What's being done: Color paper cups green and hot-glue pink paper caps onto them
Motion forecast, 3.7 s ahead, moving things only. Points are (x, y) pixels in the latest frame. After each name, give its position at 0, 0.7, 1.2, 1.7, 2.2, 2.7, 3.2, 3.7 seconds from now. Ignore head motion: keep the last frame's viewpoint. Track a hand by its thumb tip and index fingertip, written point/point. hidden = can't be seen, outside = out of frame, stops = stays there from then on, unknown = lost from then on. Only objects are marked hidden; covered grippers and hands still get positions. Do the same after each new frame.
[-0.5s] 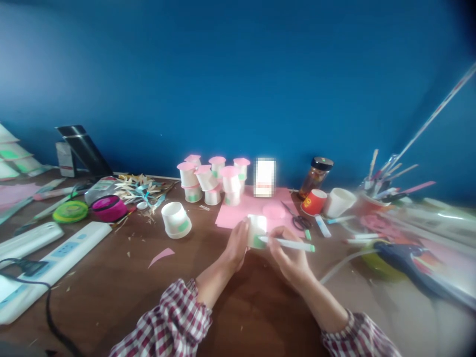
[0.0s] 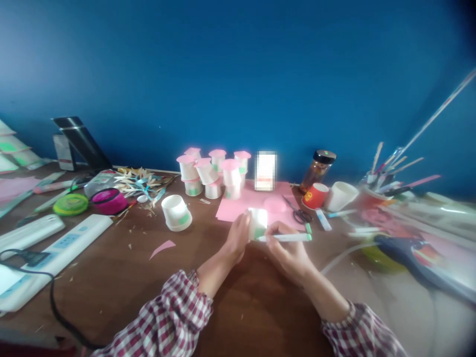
white marker with green end: (286, 238) (286, 238) (293, 231) (286, 235) (287, 233) (286, 234) (291, 229) (285, 232)
left hand: (249, 210)/(256, 222) (251, 210)/(256, 223) (245, 208)/(254, 219) (240, 207)/(255, 215) stops
right hand: (267, 234)/(269, 240) (268, 234)/(269, 239) (276, 226)/(277, 232) (270, 230)/(272, 233) (271, 231)/(272, 235) (271, 230)/(273, 235) (275, 225)/(276, 228) (270, 228)/(271, 232)

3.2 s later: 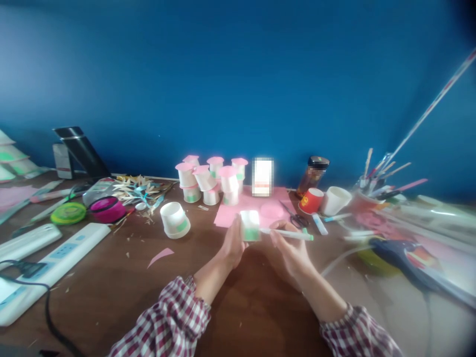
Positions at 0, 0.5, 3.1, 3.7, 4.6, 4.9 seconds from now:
right hand: (272, 230)/(273, 233) (267, 233)/(268, 237) (273, 227)/(269, 222) (278, 226)/(276, 223) (273, 229)/(273, 231) (272, 230)/(271, 230)

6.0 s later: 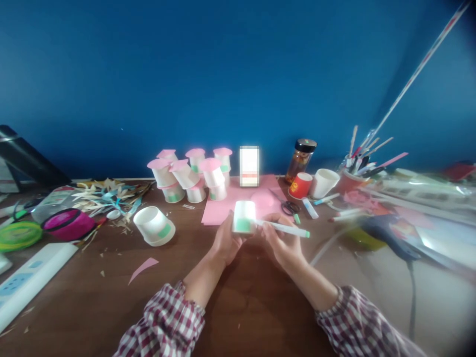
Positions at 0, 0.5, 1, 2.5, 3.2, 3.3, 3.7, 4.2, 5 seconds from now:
white marker with green end: (283, 228) (282, 228) (283, 227) (281, 238) (279, 236) (279, 234) (279, 235) (279, 231) (282, 229)

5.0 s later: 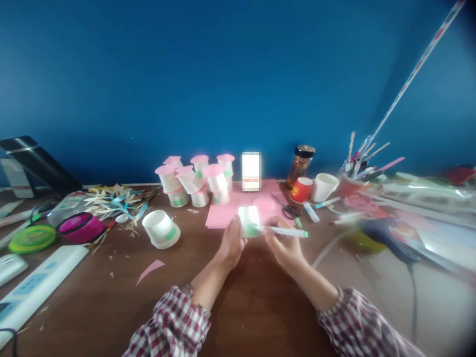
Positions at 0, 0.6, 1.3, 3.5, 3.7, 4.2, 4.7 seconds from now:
white marker with green end: (283, 231) (283, 230) (283, 232) (282, 230) (286, 226) (283, 232) (275, 238)
left hand: (238, 215)/(249, 221) (242, 217)/(250, 222) (242, 216)/(247, 220) (244, 218)/(251, 224) (239, 216)/(250, 220) (230, 211)/(248, 215) (229, 212)/(247, 215)
right hand: (265, 228)/(265, 233) (265, 227)/(266, 231) (263, 230)/(265, 232) (265, 229)/(267, 232) (270, 224)/(271, 230) (268, 224)/(266, 222) (265, 227)/(261, 220)

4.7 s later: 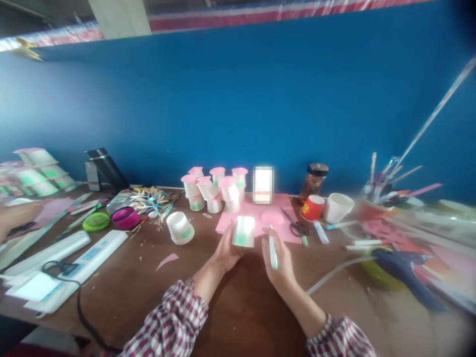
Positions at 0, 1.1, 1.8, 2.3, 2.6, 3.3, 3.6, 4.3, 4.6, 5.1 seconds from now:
white paper cup with green coloring: (244, 231) (245, 228) (250, 236) (252, 238) stops
white marker with green end: (273, 251) (271, 248) (286, 241) stops
left hand: (234, 221)/(250, 225) (236, 222)/(252, 225) (243, 222)/(257, 226) stops

